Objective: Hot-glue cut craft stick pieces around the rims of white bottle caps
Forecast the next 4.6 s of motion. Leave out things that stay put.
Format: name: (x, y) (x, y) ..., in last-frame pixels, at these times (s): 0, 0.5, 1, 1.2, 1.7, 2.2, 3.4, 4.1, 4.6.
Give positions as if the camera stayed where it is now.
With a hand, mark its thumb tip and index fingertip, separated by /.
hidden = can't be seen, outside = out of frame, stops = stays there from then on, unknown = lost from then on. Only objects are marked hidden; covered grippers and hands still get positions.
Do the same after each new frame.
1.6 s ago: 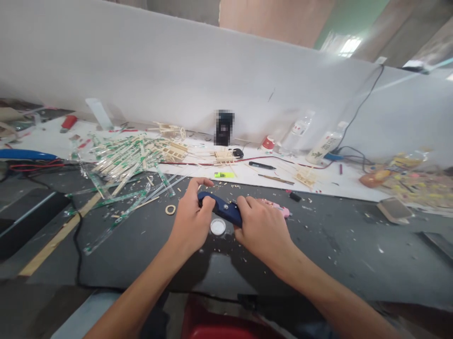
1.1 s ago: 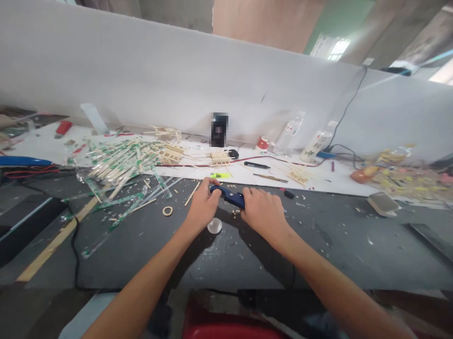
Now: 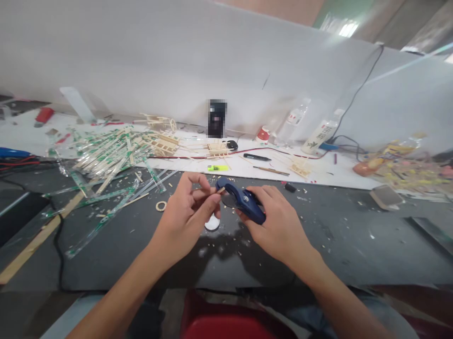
blue pipe cutter: (248, 203) (243, 209) (238, 209) (233, 208) (230, 197) (231, 193) (257, 187) (246, 204) (244, 205)
short wooden stick piece: (220, 191) (220, 194) (215, 198) hidden hidden hidden (211, 185) (218, 191) (215, 191)
left hand: (216, 194)/(207, 193) (215, 199)/(205, 198) (210, 202)/(208, 185) (210, 195)/(209, 184) (216, 180)/(213, 175) unknown
right hand: (242, 209)/(243, 194) (241, 214)/(245, 214) (247, 215)/(247, 215) (246, 215)/(244, 212) (243, 202)/(242, 199) (243, 198)/(243, 194) (261, 193)/(270, 190) (244, 210)/(251, 207) (243, 211)/(252, 213)

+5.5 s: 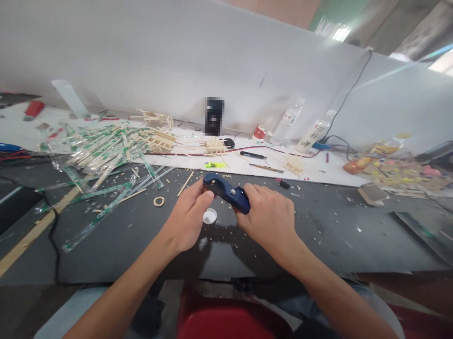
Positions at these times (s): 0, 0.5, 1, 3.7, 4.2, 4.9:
blue pipe cutter: (235, 196) (229, 194) (227, 186) (309, 207) stops
small translucent white bottle cap: (301, 101) (301, 101) (301, 101) (302, 102) (300, 100) (294, 112)
left hand: (215, 187)/(217, 197) (212, 180)/(210, 179) (216, 178)/(213, 175) unknown
right hand: (240, 202)/(246, 203) (241, 200)/(242, 197) (239, 191)/(241, 186) (298, 99)/(303, 98) (295, 99)/(300, 96) (292, 117)/(293, 116)

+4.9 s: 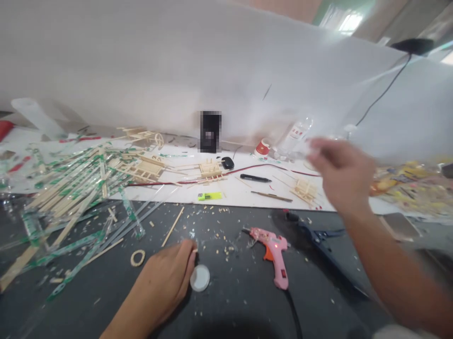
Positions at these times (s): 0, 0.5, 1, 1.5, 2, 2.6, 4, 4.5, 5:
short wooden stick piece: (195, 250) hidden hidden hidden hidden hidden (180, 308) stops
large white bottle cap: (200, 278) (200, 274) (179, 270) (173, 273) stops
small translucent white bottle cap: (311, 147) (241, 310) (210, 294) (203, 289) stops
small wooden ring: (137, 257) (137, 257) (137, 257) (137, 257) (137, 257) (137, 257) hidden (203, 287) (205, 282)
left hand: (191, 252)/(194, 261) (199, 273)/(199, 259) (181, 279)/(183, 265) (175, 300)/(189, 301) (186, 300)/(191, 304) (198, 296)/(208, 285) unknown
right hand: (308, 151)/(308, 146) (243, 310)/(241, 298) (212, 300)/(208, 294) (229, 266)/(224, 264) (215, 277)/(213, 283) (216, 278)/(210, 284) (264, 287)/(268, 300) (242, 321)/outside (236, 319)/outside

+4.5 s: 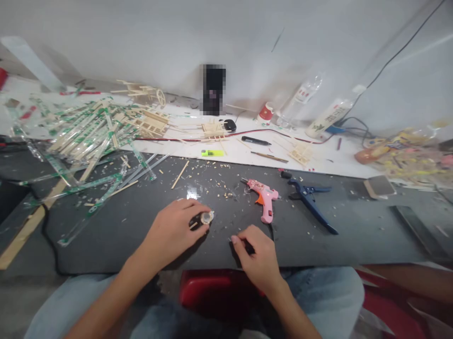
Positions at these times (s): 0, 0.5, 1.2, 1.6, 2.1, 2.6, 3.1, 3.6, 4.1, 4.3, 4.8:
blue pipe cutter: (310, 202) (310, 202) (310, 202) (310, 202) (310, 202) (316, 200) (343, 249) (321, 206) (308, 207) stops
short wooden stick piece: (189, 229) (189, 229) (189, 229) (191, 227) (194, 224) (203, 229) (196, 242) hidden hidden hidden hidden
small wooden ring: (207, 218) (208, 216) (178, 208) (159, 202) stops
right hand: (236, 236)/(239, 248) (232, 236)/(235, 249) (266, 209)/(277, 218) (266, 208)/(271, 214) (264, 210)/(263, 216) (311, 207)/(315, 190) (321, 243)/(305, 234) (313, 210)/(317, 217) (301, 208)/(313, 205) (300, 207)/(312, 201) (300, 208)/(310, 202)

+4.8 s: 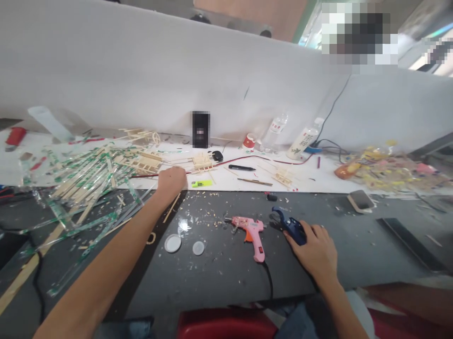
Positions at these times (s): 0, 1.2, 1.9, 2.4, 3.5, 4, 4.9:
blue pipe cutter: (294, 230) (227, 258) (221, 261) (239, 254) (226, 249) (217, 236) (217, 225)
short wooden stick piece: hidden (209, 228) (203, 237) (194, 223) (208, 219) hidden hidden
left hand: (190, 176)/(186, 170) (201, 230)/(206, 232) (198, 231)/(206, 236) (191, 229)/(192, 227) (200, 225)/(202, 227) (199, 217)/(204, 209) (205, 207)/(203, 201)
right hand: (288, 230)/(297, 223) (215, 261)/(223, 266) (211, 273)/(226, 284) (223, 260)/(229, 253) (220, 252)/(228, 246) (226, 241)/(227, 235) (231, 232)/(234, 229)

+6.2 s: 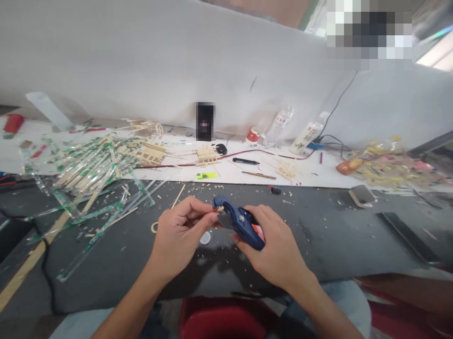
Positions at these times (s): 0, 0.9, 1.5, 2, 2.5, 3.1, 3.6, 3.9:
blue pipe cutter: (244, 226) (233, 218) (226, 219) (232, 214) (259, 208) (265, 209) (252, 237) (249, 236)
short wooden stick piece: (219, 209) hidden hidden hidden hidden (206, 201) (221, 229) (219, 226)
left hand: (219, 213)/(211, 217) (212, 200)/(211, 198) (211, 197)/(209, 193) (211, 196)/(212, 193) (215, 199)/(219, 198) (221, 200)/(227, 205) (229, 237)/(216, 250) (222, 233)/(212, 247)
right hand: (238, 232)/(241, 215) (242, 226)/(242, 222) (239, 228)/(240, 224) (246, 220)/(248, 216) (258, 212)/(270, 216) (257, 213)/(265, 215) (247, 245)/(243, 220) (245, 245)/(245, 230)

